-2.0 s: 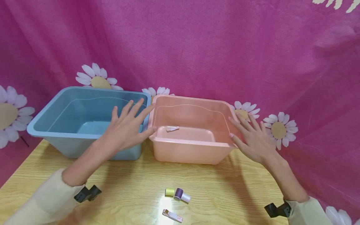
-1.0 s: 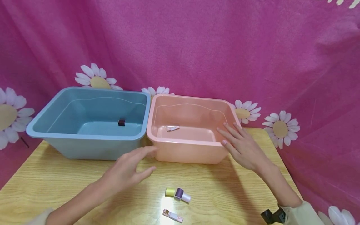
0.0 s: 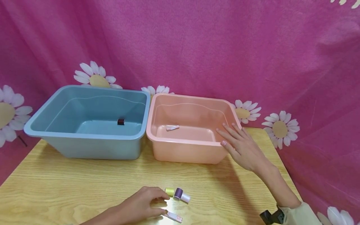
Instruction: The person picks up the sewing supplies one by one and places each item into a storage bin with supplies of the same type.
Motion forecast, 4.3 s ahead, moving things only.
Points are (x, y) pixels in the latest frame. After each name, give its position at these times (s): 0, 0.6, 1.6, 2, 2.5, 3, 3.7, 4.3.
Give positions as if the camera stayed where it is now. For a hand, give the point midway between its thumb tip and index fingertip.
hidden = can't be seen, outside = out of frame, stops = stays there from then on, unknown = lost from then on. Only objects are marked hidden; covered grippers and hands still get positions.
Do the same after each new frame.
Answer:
gold nail clipper with white and pink lever: (173, 216) (172, 216) (173, 206) (171, 184) (170, 158) (175, 132) (182, 114) (193, 101)
left hand: (172, 202) (172, 208) (171, 199) (168, 181) (166, 157) (172, 133) (176, 115) (189, 103)

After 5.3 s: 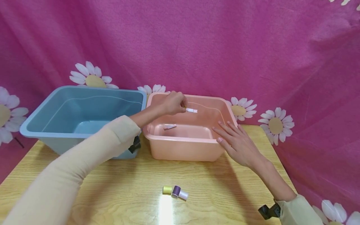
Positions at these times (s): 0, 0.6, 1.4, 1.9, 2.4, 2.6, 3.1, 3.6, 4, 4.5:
gold nail clipper with white and pink lever: (190, 110) (187, 117) (187, 125) (180, 128) (173, 132) stops
left hand: (188, 110) (183, 114) (183, 122) (186, 123) (188, 121) (195, 125) (192, 154) (181, 167) (176, 181) (173, 188)

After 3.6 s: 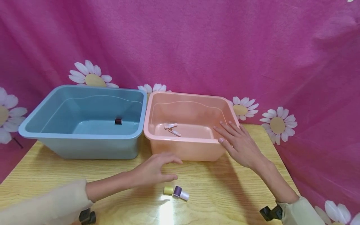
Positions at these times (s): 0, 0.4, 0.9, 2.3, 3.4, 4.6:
yellow thread spool: (168, 191) (168, 191) (168, 190) (159, 166) (116, 115) (109, 117)
left hand: (182, 168) (177, 181) (174, 189) (165, 164) (125, 116) (117, 119)

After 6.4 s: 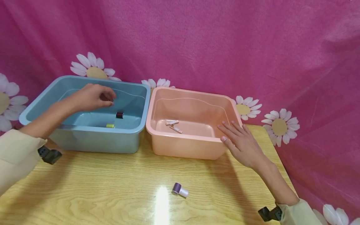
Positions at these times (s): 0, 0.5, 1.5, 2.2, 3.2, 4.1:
purple thread spool: (177, 188) (177, 188) (177, 188) (177, 188) (176, 187) (169, 173)
left hand: (119, 104) (135, 125) (177, 171) (182, 182) (181, 186) (173, 172)

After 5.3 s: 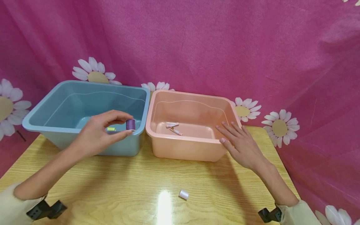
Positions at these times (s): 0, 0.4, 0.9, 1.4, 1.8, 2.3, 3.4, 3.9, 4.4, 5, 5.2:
purple thread spool: (130, 125) (120, 116) (112, 109) (111, 103) (110, 107) (110, 112) (110, 120) (111, 119) (111, 116) (121, 121) (121, 121)
left hand: (137, 127) (127, 118) (119, 110) (118, 106) (117, 108) (117, 114) (117, 120) (118, 120) (118, 118) (118, 117) (119, 113)

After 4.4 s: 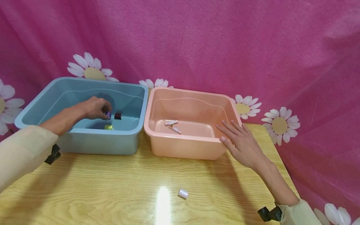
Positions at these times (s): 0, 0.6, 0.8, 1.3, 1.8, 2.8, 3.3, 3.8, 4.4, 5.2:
purple thread spool: (108, 114) (118, 119) stops
white thread spool: (183, 194) (183, 194) (183, 194) (183, 194) (183, 194) (183, 194) (183, 194) (184, 194) (182, 191) (169, 171)
left hand: (116, 116) (116, 115) (116, 111) (125, 110) (163, 153) (189, 184) (190, 191) (188, 191) (186, 189) (174, 170)

